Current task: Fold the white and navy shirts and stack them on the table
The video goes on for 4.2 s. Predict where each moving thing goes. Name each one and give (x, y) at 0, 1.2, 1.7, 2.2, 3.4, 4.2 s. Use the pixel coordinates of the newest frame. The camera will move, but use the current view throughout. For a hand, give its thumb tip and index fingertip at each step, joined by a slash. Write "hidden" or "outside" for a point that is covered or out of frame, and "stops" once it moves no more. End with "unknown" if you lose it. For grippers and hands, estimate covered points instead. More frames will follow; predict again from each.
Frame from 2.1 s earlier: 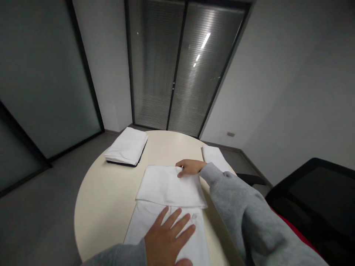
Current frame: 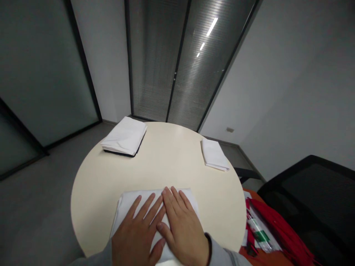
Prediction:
white shirt: (156, 220) (156, 220) (165, 225) (168, 216) (214, 146) (214, 150)
left hand: (163, 233)/(168, 207) (142, 235)/(152, 205) (149, 216)/(143, 180) (148, 201)/(151, 185) (169, 165)/(172, 162) (155, 150)/(157, 143)
right hand: (159, 223)/(161, 193) (183, 232)/(184, 208) (162, 206)/(161, 196) (179, 213)/(174, 204) (219, 145)/(218, 148) (212, 148)/(219, 138)

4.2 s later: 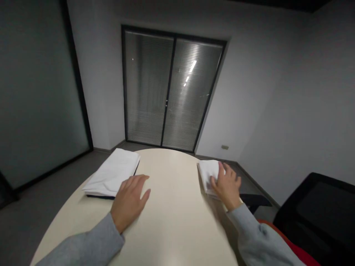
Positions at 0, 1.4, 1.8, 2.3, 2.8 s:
white shirt: (113, 171) (137, 177) (167, 215) (160, 211) (160, 221)
left hand: (146, 191)/(148, 180) (117, 158)/(118, 152) (160, 223)/(164, 200) (152, 197)/(157, 193) (168, 175)/(172, 172)
right hand: (210, 178)/(215, 166) (187, 193)/(185, 181) (187, 202)/(190, 191) (190, 198)/(190, 187) (188, 217)/(188, 199)

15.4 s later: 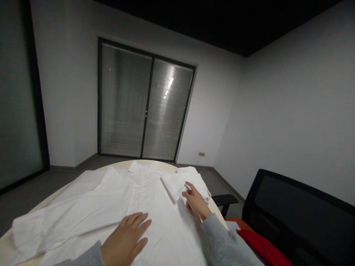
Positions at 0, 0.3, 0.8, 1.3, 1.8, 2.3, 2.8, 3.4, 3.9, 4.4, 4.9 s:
right hand: (184, 193)/(184, 184) (185, 194)/(187, 187) (190, 191)/(194, 182) (185, 195)/(190, 181) (181, 205)/(176, 189) (178, 200)/(179, 190) (179, 199)/(181, 189) (179, 201)/(180, 190) stops

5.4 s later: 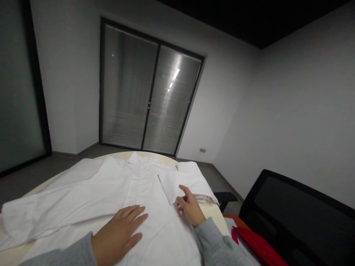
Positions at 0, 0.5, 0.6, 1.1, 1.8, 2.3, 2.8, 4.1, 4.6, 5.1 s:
white shirt: (135, 209) (134, 210) (135, 209) (134, 208) (134, 209) (135, 208) (125, 204) (143, 211) (130, 217) (120, 229)
right hand: (178, 198)/(179, 187) (178, 198)/(179, 187) (178, 198)/(179, 187) (178, 198)/(179, 187) (178, 197)/(178, 186) (192, 178)/(195, 166) (134, 227)/(133, 213) (183, 197)/(178, 194) (195, 191)/(191, 187) (161, 221)/(150, 210)

